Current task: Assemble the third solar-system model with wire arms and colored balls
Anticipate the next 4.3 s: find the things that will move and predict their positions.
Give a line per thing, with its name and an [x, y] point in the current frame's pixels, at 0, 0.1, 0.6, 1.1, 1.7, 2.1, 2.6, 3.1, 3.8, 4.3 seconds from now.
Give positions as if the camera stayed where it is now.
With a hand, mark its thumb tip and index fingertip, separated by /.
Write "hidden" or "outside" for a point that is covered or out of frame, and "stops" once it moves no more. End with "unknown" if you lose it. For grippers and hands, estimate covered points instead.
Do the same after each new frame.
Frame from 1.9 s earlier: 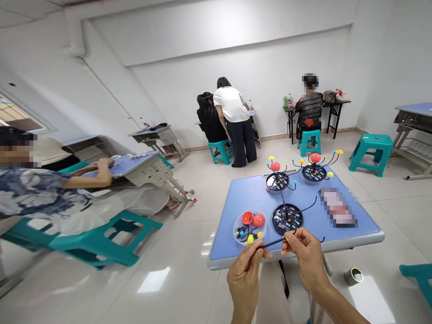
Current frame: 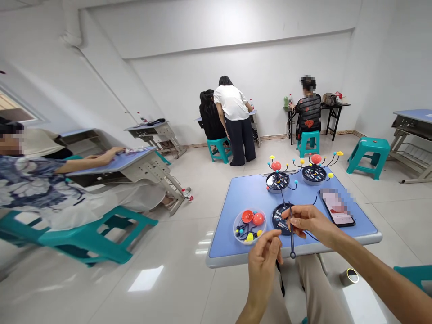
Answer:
long black wire arm with ring connector: [292, 227] [288, 225] [270, 203] [271, 208] [270, 210] [269, 212] [271, 212] [271, 211] [274, 215] [273, 219]
left hand: [279, 240]/[283, 236] [287, 231]/[290, 241] [280, 205]/[280, 210] [281, 205]/[280, 210] [277, 207]/[277, 211] [276, 208]/[276, 213] [276, 209]/[276, 212] [276, 208]/[274, 211] [279, 213]/[277, 216] [281, 230]/[277, 228]
right hand: [288, 221]/[284, 221] [283, 221]/[278, 221] [289, 208]/[286, 209] [290, 206]/[287, 208] [287, 205]/[282, 208] [287, 206]/[281, 211] [287, 210]/[281, 211] [287, 209]/[280, 211] [289, 214]/[291, 218] [288, 214]/[290, 220]

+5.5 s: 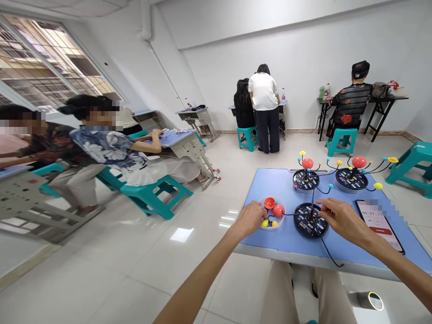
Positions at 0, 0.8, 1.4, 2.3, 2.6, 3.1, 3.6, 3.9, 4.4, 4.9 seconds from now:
medium bent black wire: hidden [274, 204] [293, 227] [308, 206] [312, 210] [315, 254] [321, 267] [321, 258] [316, 262] [325, 265]
black ring connector: hidden hidden hidden hidden hidden hidden [266, 207] [262, 207] [291, 258] [298, 265]
left hand: [258, 218]/[265, 224] [271, 216]/[274, 219] [264, 213]/[264, 218] [260, 209]/[262, 215] [262, 210]/[264, 212] [262, 208]/[263, 213] [268, 209]/[270, 214] [268, 207]/[270, 206] [292, 259]/[290, 246] [298, 273]/[296, 259]
right hand: [321, 211]/[313, 206] [270, 210]/[275, 221] [290, 217]/[299, 227] [302, 210]/[308, 222] [303, 211]/[311, 221] [311, 244]/[317, 256] [320, 252]/[322, 266] [320, 247]/[316, 262] [320, 257]/[314, 260] [332, 260]/[324, 266]

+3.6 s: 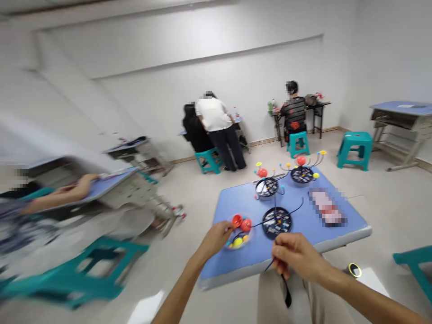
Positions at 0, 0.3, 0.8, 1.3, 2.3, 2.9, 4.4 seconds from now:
medium bent black wire: [271, 262] [263, 257] [257, 267] [265, 266] [270, 261] [269, 261] [281, 204]
black ring connector: [230, 229] [223, 230] [246, 268] [253, 271] [258, 268] [260, 265] [273, 209]
left hand: [233, 229]/[236, 234] [228, 228]/[233, 226] [244, 268]/[246, 257] [251, 277]/[252, 266] [258, 275]/[257, 264] [260, 271]/[257, 263] [273, 214]/[276, 212]
right hand: [266, 250]/[275, 261] [265, 245]/[270, 260] [267, 254]/[267, 259] [274, 252]/[274, 260] [274, 249]/[274, 259] [270, 246]/[270, 263] [276, 206]/[278, 208]

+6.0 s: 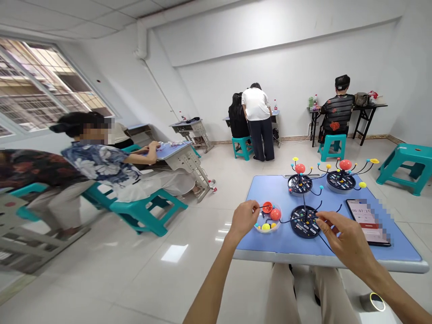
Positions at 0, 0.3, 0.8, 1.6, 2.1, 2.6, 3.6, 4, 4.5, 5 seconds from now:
short bent black wire: [262, 207] [281, 236] [296, 258] [306, 237] [305, 237] [305, 235] [315, 237] [316, 234] [315, 243] [319, 234]
black ring connector: hidden hidden hidden hidden [260, 209] [283, 233] [295, 239] [295, 230] [310, 238] [310, 232]
left hand: [259, 211]/[262, 215] [284, 244]/[280, 248] [290, 254]/[293, 270] [260, 212]/[263, 215] [267, 208]/[267, 206] [283, 233]/[285, 228] [298, 244]/[295, 237] [298, 237]/[298, 231] [312, 242]/[313, 238] [312, 234]/[309, 231]
right hand: [318, 221]/[313, 218] [299, 244]/[285, 240] [309, 262]/[293, 257] [312, 232]/[304, 238] [310, 231]/[303, 237] [312, 230]/[305, 234] [323, 230]/[315, 235] [319, 232]/[314, 245] [315, 240]/[317, 252] [326, 240]/[316, 233]

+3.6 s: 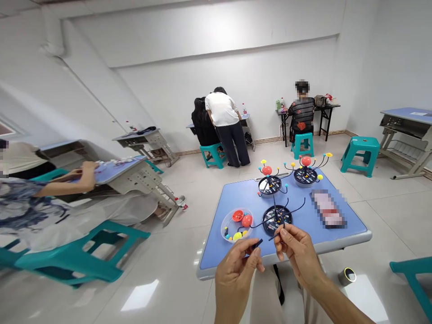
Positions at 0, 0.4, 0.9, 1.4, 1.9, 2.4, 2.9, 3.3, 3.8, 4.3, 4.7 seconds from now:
short bent black wire: [275, 236] [276, 233] [277, 242] [277, 233] [277, 231] [297, 221] [297, 221] [291, 229] [288, 233] [285, 237] [284, 244]
black ring connector: [257, 244] [256, 235] [270, 239] [271, 232] [272, 236] [267, 241] [271, 241] [274, 243] [275, 242] [276, 243] [275, 250]
left hand: [258, 248]/[257, 241] [259, 240]/[260, 235] [272, 242]/[274, 238] [270, 235]/[271, 231] [271, 239]/[270, 234] [271, 246]/[269, 239] [274, 246]/[273, 240] [274, 248]/[276, 242] [275, 248]/[278, 241] [277, 249]/[279, 241] [276, 253]/[279, 247]
right hand: [281, 228]/[276, 234] [278, 231]/[276, 244] [275, 239]/[279, 249] [282, 237]/[275, 233] [277, 234]/[272, 237] [288, 228]/[285, 233] [289, 227]/[285, 233] [286, 231]/[285, 242] [286, 232]/[285, 244] [283, 235]/[282, 247] [279, 248]/[278, 255]

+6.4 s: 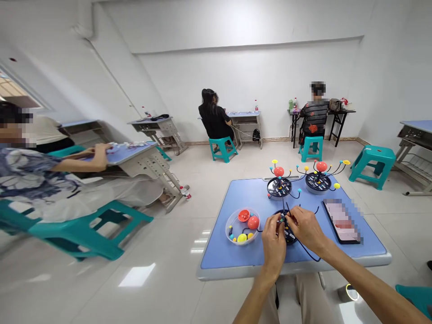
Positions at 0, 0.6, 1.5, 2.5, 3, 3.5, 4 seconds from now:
tiny bent black wire: hidden hidden hidden [235, 222] [260, 271] [271, 276] outside
left hand: [280, 222]/[283, 214] [285, 213]/[289, 213] [284, 221]/[291, 213] [236, 224]/[236, 229] [262, 275]/[259, 287] [229, 229]/[235, 236] [232, 231]/[232, 233]
right hand: [290, 214]/[290, 222] [288, 219]/[289, 226] [294, 227]/[288, 226] [277, 283]/[271, 293] [262, 271]/[258, 280] [271, 262]/[269, 271] [285, 292]/[282, 295]

